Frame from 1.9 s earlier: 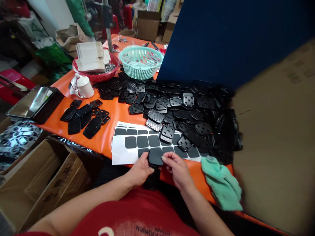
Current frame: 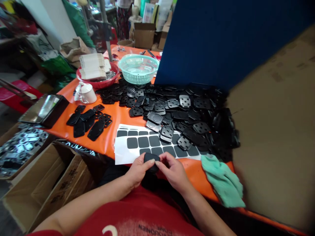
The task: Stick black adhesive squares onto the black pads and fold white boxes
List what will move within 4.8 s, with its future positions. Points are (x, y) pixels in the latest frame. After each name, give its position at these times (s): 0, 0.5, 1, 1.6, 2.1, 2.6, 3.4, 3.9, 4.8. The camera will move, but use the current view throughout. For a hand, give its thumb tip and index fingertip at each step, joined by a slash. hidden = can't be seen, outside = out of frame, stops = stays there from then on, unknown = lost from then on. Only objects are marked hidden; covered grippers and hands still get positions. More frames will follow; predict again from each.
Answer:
black pad with perforated plate: (98, 128) (98, 128) (98, 128) (98, 128) (98, 128) (98, 128) (123, 132) (149, 164) (149, 167)
black adhesive square: (132, 143) (132, 143) (132, 143) hidden hidden (154, 149) (167, 161) (160, 162) (153, 157)
left hand: (157, 162)/(155, 158) (78, 151)/(72, 161) (131, 150)/(129, 137) (147, 151)/(145, 153) (146, 154)/(144, 156) (136, 146)/(134, 148) (126, 131)/(127, 128) (151, 169)/(153, 156) (151, 168)/(153, 156)
right hand: (157, 160)/(159, 163) (158, 159)/(155, 160) (155, 159)/(152, 158) (157, 157)/(153, 151) (154, 155)/(146, 154) (153, 153)/(148, 155) (175, 158)/(176, 158) (165, 157)/(167, 159) (156, 151)/(159, 152)

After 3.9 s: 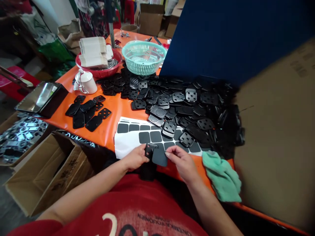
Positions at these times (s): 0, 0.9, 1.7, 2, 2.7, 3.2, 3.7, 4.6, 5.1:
black adhesive square: (159, 156) (153, 150) (152, 151) (152, 151) (151, 154) hidden hidden hidden hidden
left hand: (150, 162)/(153, 150) (151, 162)/(153, 150) (151, 162)/(153, 149) (151, 162)/(154, 149) (155, 163)/(152, 152) (77, 139)/(74, 149) (135, 141)/(133, 131) (152, 143)/(147, 147) (151, 141)/(145, 146)
right hand: (165, 152)/(167, 153) (157, 145)/(159, 146) (156, 146)/(158, 147) (156, 146)/(157, 147) (156, 150)/(156, 144) (161, 152)/(157, 148) (159, 153)/(155, 150) (157, 147)/(152, 142) (155, 147)/(150, 145)

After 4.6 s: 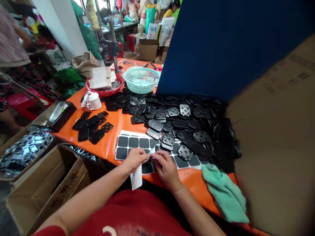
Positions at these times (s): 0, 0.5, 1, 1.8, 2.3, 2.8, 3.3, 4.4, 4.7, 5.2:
black pad with perforated plate: (100, 133) (100, 133) (100, 133) (99, 134) (104, 132) (143, 164) (145, 174) stops
black adhesive square: hidden hidden hidden (170, 162) (172, 164) (177, 164) (155, 166) (150, 163) stops
white sticker backing sheet: (151, 159) (149, 159) (148, 160) (144, 155) stops
left hand: (150, 155)/(146, 159) (150, 153)/(145, 159) (149, 153)/(144, 158) (116, 131)/(114, 130) (110, 132)/(104, 126) (146, 158)/(146, 150) (147, 176)/(150, 160) stops
right hand: (156, 160)/(151, 155) (154, 159)/(149, 158) (154, 157)/(149, 157) (177, 163)/(178, 160) (170, 168)/(170, 165) (185, 163)/(184, 161) (160, 161)/(161, 162) (153, 157)/(155, 159) stops

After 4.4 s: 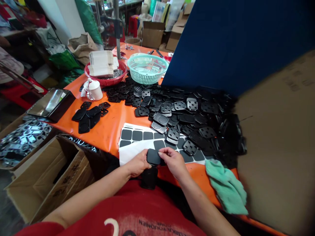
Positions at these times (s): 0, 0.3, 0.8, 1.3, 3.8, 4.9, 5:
white sticker backing sheet: (152, 147) (152, 147) (152, 147) (152, 147) (158, 157) (152, 154) (151, 154)
right hand: (158, 151)/(160, 153) (158, 152)/(160, 153) (158, 152)/(158, 153) (159, 154)/(156, 155) (165, 159)/(160, 156) (159, 161)/(158, 151) (158, 161)/(157, 152)

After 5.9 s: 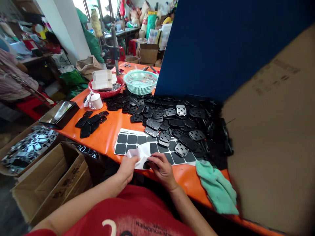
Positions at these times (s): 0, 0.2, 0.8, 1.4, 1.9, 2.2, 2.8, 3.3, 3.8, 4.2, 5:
black pad with perforated plate: hidden hidden (90, 121) (121, 125) (149, 164) (149, 166) (149, 165) (149, 167) (149, 167) (149, 168) (149, 170)
black adhesive square: (149, 164) (154, 159) (159, 156) (159, 150) (158, 161) (154, 156) (152, 156) (152, 156) (152, 156) (151, 157) (152, 160)
left hand: (141, 159)/(140, 154) (137, 157)/(136, 151) (99, 116)/(97, 116) (123, 124)/(124, 120) (151, 168)/(150, 159) (151, 168)/(152, 159) (151, 167)/(152, 158) (150, 168)/(152, 159) (150, 168)/(152, 158) (150, 168)/(151, 158) (154, 170)/(153, 160)
right hand: (150, 163)/(148, 159) (154, 162)/(151, 161) (165, 153)/(166, 151) (166, 154)/(168, 154) (163, 157)/(165, 160) (158, 152)/(161, 156) (156, 152)/(159, 155) (156, 151)/(158, 155) (155, 152)/(158, 155) (156, 152)/(157, 156) (156, 156)/(158, 155)

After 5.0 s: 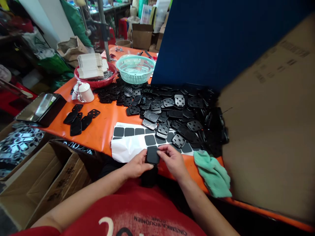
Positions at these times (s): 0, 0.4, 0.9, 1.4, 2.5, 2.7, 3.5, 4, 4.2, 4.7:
black pad with perforated plate: (151, 166) (109, 152) hidden hidden hidden hidden hidden hidden hidden hidden
black pad with perforated plate: (90, 119) (90, 119) (90, 119) (90, 119) (90, 119) (90, 119) (144, 146) (148, 160) stops
black adhesive square: (153, 155) (111, 151) hidden hidden hidden hidden hidden hidden hidden hidden
black adhesive square: (150, 140) (150, 140) (150, 140) (150, 140) (164, 142) (167, 145) (172, 148) (155, 153) (153, 152) (151, 152)
white sticker backing sheet: (144, 146) (144, 146) (146, 146) (147, 149) (151, 152) (145, 150) (146, 143) stops
left hand: (156, 166)/(154, 155) (115, 146)/(113, 150) (119, 142)/(116, 137) (151, 138)/(147, 139) (147, 140)/(147, 141) (132, 129)/(129, 126) (145, 139)/(141, 133) (151, 163)/(151, 148) stops
right hand: (156, 151)/(158, 149) (163, 148)/(160, 146) (160, 152)/(156, 150) (160, 152)/(158, 145) (170, 147)/(167, 146) (174, 147)/(175, 144) (178, 146)/(177, 146) (159, 148)/(160, 151) (157, 147)/(158, 150) (154, 146)/(156, 149)

